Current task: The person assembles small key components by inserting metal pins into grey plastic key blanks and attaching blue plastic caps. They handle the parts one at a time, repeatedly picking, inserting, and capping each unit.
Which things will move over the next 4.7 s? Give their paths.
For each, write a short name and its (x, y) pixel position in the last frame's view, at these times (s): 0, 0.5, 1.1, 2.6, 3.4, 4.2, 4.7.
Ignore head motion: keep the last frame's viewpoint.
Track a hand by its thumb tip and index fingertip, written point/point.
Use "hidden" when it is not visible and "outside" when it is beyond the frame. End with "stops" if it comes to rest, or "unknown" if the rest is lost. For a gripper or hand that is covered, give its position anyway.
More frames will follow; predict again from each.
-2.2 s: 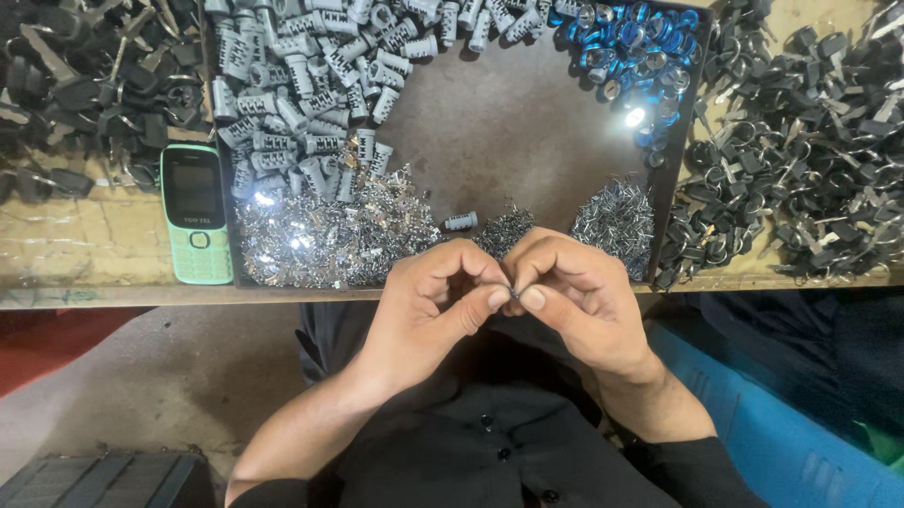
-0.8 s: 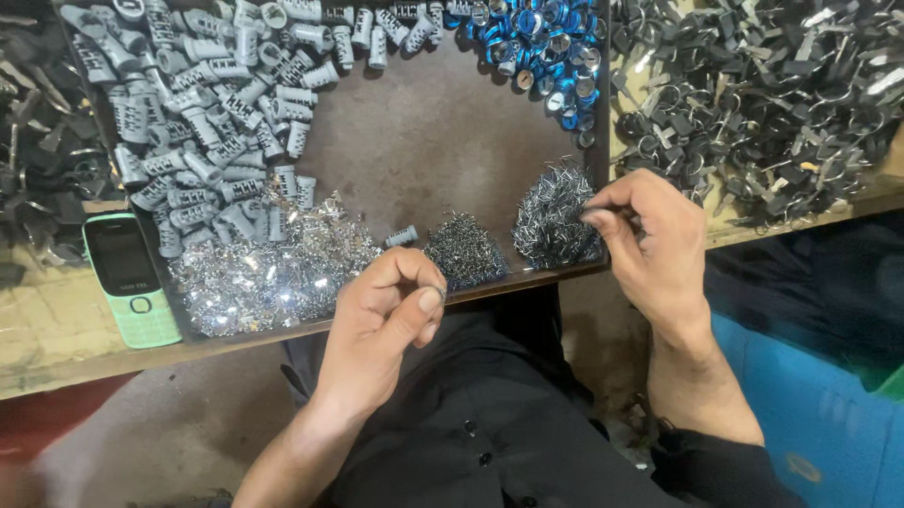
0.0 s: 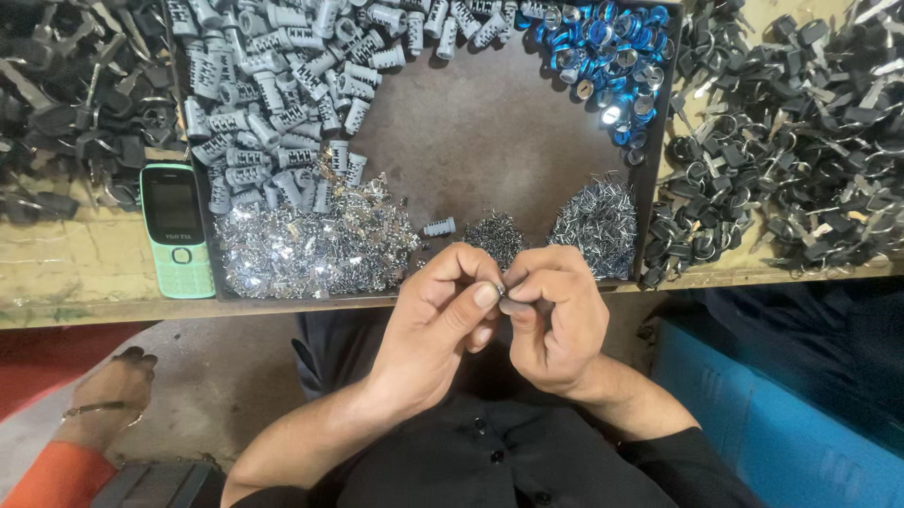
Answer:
grey plastic lock cylinder: (355, 169) (355, 169) (355, 169) (473, 300) (466, 287) hidden hidden
left hand: (487, 287)/(489, 289) (484, 293)/(481, 293) (400, 289)/(398, 294) (464, 312)/(441, 304) (455, 312)/(454, 302) (418, 278)/(420, 264) (425, 287)/(428, 274)
right hand: (509, 286)/(524, 284) (490, 306)/(515, 291) (410, 182)/(400, 154) (472, 293)/(469, 275) (466, 292)/(475, 270) (560, 54)/(571, 40) (574, 78)/(588, 65)

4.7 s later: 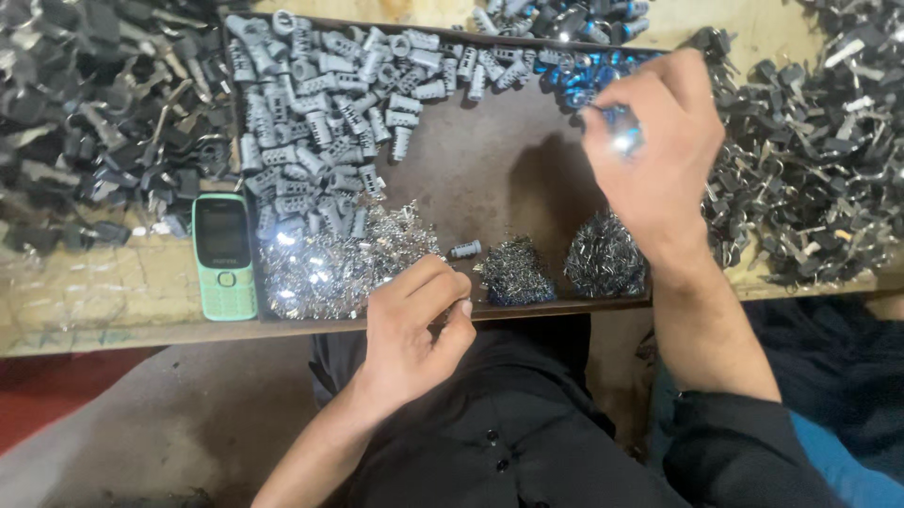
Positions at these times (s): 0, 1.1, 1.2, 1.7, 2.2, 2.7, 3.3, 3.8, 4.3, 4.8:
grey plastic lock cylinder: hidden hidden hidden (496, 308) (494, 304) (492, 301) (484, 297) (482, 304) (482, 262) (482, 221)
shiny blue cap: hidden (614, 135) (580, 203) (506, 303) (498, 299) (490, 295) (482, 286) (482, 298) (486, 257) (489, 214)
pair of black-headed keys on a ring: hidden hidden hidden hidden hidden hidden (748, 207) (540, 302) (518, 228) (495, 151)
left hand: (462, 305)/(466, 292) (467, 309)/(470, 297) (474, 311)/(475, 301) (501, 324)/(493, 315) (509, 324)/(508, 278) (507, 303)/(510, 284) (495, 290)/(506, 278) (492, 306)/(498, 285) (490, 328)/(502, 296) (390, 293)/(383, 282)
right hand: (591, 117)/(605, 106) (633, 140)/(638, 130) (600, 202)/(588, 195) (521, 320)/(515, 293) (490, 331)/(505, 297) (703, 219)/(735, 185) (788, 210)/(801, 186) (563, 302)/(562, 289) (510, 310)/(513, 300) (463, 195)/(446, 177)

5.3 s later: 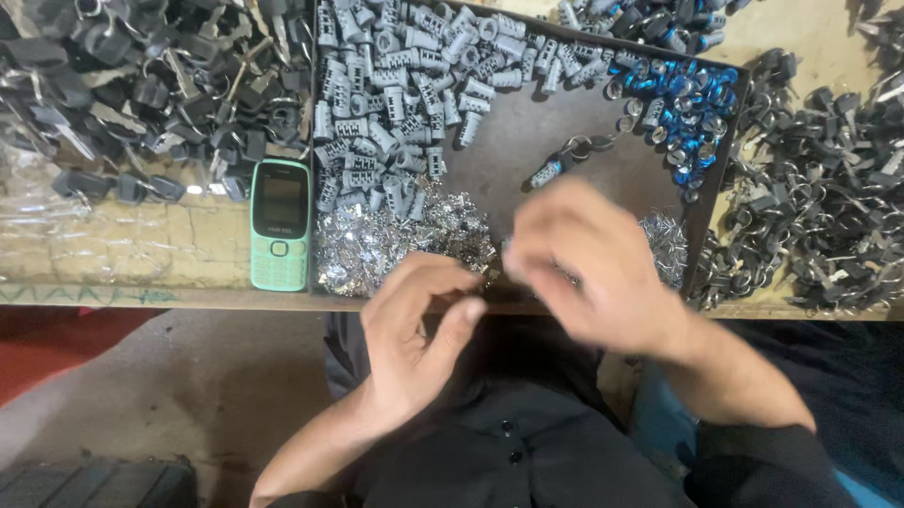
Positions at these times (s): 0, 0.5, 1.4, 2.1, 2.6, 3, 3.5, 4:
left hand: (473, 301)/(470, 286) (549, 343)/(548, 337) (533, 323)/(518, 325) (559, 317)/(553, 318) (556, 315)/(546, 320) (553, 311)/(548, 312) (563, 312)/(553, 315) (592, 320)/(585, 322)
right hand: (520, 263)/(522, 255) (556, 343)/(576, 335) (597, 220)/(604, 213) (568, 314)/(584, 307) (570, 312)/(572, 302) (648, 271)/(657, 241) (703, 271)/(711, 258) (668, 296)/(673, 292)

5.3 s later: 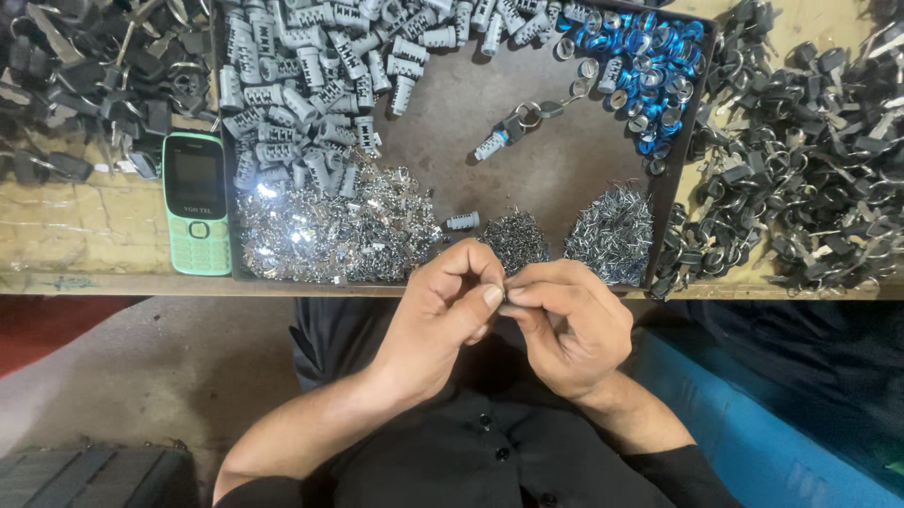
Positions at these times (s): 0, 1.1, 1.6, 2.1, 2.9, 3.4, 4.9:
grey plastic lock cylinder: (463, 220) (463, 220) (486, 252) (509, 284) (502, 311) (495, 291) (484, 284)
left hand: (500, 292)/(494, 294) (468, 290)/(466, 292) (405, 283)/(402, 286) (465, 306)/(463, 308) (489, 321)/(469, 316) (485, 313)/(481, 297) (491, 306)/(483, 292)
right hand: (508, 294)/(523, 288) (501, 276)/(520, 264) (475, 209)/(457, 175) (502, 292)/(508, 267) (494, 310)/(513, 294) (493, 288)/(515, 283) (505, 297)/(499, 270)

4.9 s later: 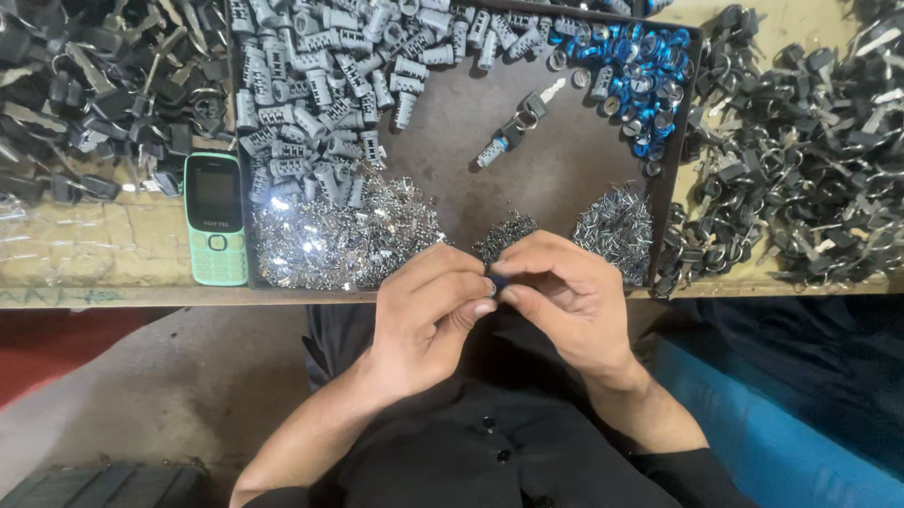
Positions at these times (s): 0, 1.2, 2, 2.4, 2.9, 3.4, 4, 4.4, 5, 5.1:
grey plastic lock cylinder: (490, 152) (487, 162) (490, 326) hidden hidden hidden hidden (470, 320) hidden hidden
grey plastic lock cylinder: (489, 286) (432, 291) (467, 310) (451, 301) (433, 291) (485, 306) hidden hidden hidden hidden
shiny blue cap: (500, 144) (500, 156) hidden hidden hidden hidden hidden (482, 310) hidden hidden
shiny blue cap: (499, 282) (445, 291) (478, 308) (465, 300) (451, 292) (496, 308) hidden hidden hidden hidden
pair of black-headed keys on a ring: (525, 117) (521, 134) (513, 233) (509, 285) (531, 275) (542, 271) (521, 291) (509, 303) hidden hidden
left hand: (495, 304)/(486, 291) (440, 293)/(448, 277) (465, 317)/(475, 284) (485, 317)/(488, 282) (455, 297)/(454, 283) (477, 306)/(499, 303) (494, 330)/(491, 308) (454, 330)/(415, 263) (398, 295)/(400, 266) (399, 288)/(399, 269)
right hand: (508, 297)/(501, 271) (533, 133)/(522, 99) (514, 318)/(505, 298) (510, 299)/(497, 241) (520, 305)/(508, 256) (470, 338)/(508, 290) (503, 327)/(475, 261) (488, 341)/(477, 315) (441, 274)/(409, 238) (429, 262)/(412, 245)

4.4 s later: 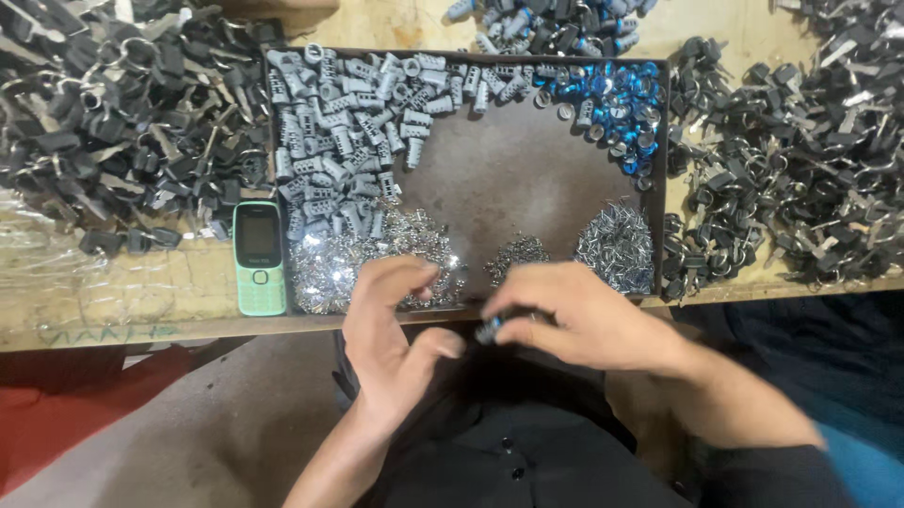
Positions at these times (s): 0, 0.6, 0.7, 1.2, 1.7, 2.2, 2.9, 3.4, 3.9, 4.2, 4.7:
left hand: (466, 329)/(429, 274) (416, 302)/(417, 280) (417, 297)/(416, 282) (422, 295)/(411, 284) (433, 294)/(420, 287) (449, 308)/(439, 302) (492, 338)/(490, 336) (465, 308)/(463, 311) (462, 315)/(457, 316) (484, 312)/(476, 315) (492, 310)/(491, 317)
right hand: (501, 346)/(490, 323) (455, 290)/(424, 258) (443, 279)/(427, 264) (456, 274)/(449, 262) (462, 270)/(453, 259) (463, 304)/(465, 293) (492, 343)/(504, 325) (518, 233)/(520, 225) (516, 223)/(524, 218) (508, 301)/(502, 299) (515, 310)/(513, 308)

